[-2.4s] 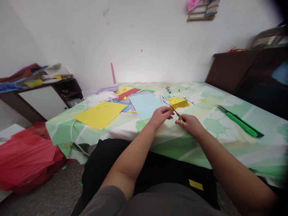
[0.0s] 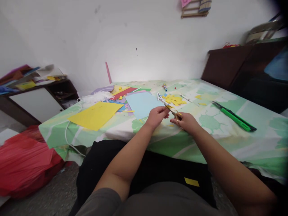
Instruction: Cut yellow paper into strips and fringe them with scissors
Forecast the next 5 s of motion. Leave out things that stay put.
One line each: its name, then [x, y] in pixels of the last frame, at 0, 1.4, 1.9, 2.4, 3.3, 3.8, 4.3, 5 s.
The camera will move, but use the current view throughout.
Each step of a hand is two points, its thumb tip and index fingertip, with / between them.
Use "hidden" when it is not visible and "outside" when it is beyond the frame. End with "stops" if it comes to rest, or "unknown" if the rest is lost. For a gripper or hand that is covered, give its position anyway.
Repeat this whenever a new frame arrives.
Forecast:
gold-handled scissors: [175, 115] [174, 115] [175, 116] [175, 116] [176, 115] [185, 110] [184, 113] [189, 97]
long yellow paper strip: [174, 111] [173, 108] [173, 111] [173, 108] [165, 110] [174, 116] [174, 121] [181, 98]
left hand: [169, 110]/[170, 113] [170, 111]/[170, 114] [169, 111]/[169, 110] [169, 111]/[170, 113] [159, 107]/[160, 109] [172, 120]/[171, 122] [166, 116]/[167, 119] [171, 119]/[168, 122]
right hand: [170, 121]/[178, 122] [171, 121]/[179, 122] [171, 121]/[178, 122] [170, 121]/[179, 123] [172, 118]/[179, 121] [176, 114]/[180, 111] [176, 118]/[178, 117] [182, 104]/[187, 105]

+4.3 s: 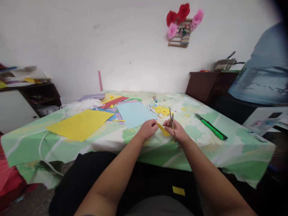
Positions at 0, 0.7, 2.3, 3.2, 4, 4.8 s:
gold-handled scissors: [172, 123] [176, 109] [234, 149] [206, 160] [204, 161] [198, 160]
long yellow paper strip: [163, 130] [169, 110] [177, 121] stops
small yellow paper rectangle: [179, 191] [179, 191] [186, 196] [179, 188] [181, 143] [178, 142]
left hand: [156, 126]/[157, 129] [160, 129]/[158, 132] [182, 204]/[184, 198] [182, 186]/[185, 183] [186, 139]/[183, 136] [186, 141]/[184, 140]
right hand: [165, 128]/[167, 127] [170, 115]/[174, 116] [218, 147]/[221, 149] [197, 160]/[203, 165] [195, 161]/[202, 166] [188, 159]/[194, 165]

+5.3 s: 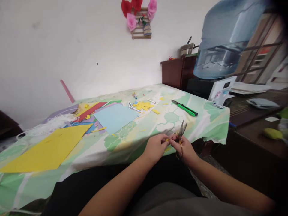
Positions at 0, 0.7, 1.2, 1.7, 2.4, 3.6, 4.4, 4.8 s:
gold-handled scissors: [180, 137] [182, 142] [181, 142] [177, 131] [155, 138] [155, 144] stops
small yellow paper rectangle: [167, 140] [169, 145] [168, 147] [147, 127] [131, 136] [138, 143] [142, 141] [143, 142]
left hand: [170, 142]/[171, 141] [170, 142]/[169, 144] [172, 141]/[170, 142] [150, 120]/[149, 121] [134, 135]/[132, 131] [143, 144]/[144, 143] [144, 142]/[145, 143] [145, 141]/[146, 144]
right hand: [170, 141]/[173, 140] [171, 143]/[174, 142] [171, 144]/[174, 143] [169, 134]/[173, 138] [150, 148]/[163, 146] [151, 151]/[163, 150] [152, 154]/[163, 150] [153, 154]/[162, 152]

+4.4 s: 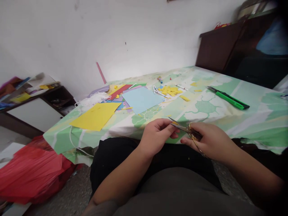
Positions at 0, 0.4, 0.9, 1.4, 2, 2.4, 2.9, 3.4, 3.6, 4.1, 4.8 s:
left hand: [177, 125]/[177, 127] [178, 125]/[178, 128] [178, 126]/[179, 127] [179, 127]/[180, 129] [179, 127]/[182, 131] stops

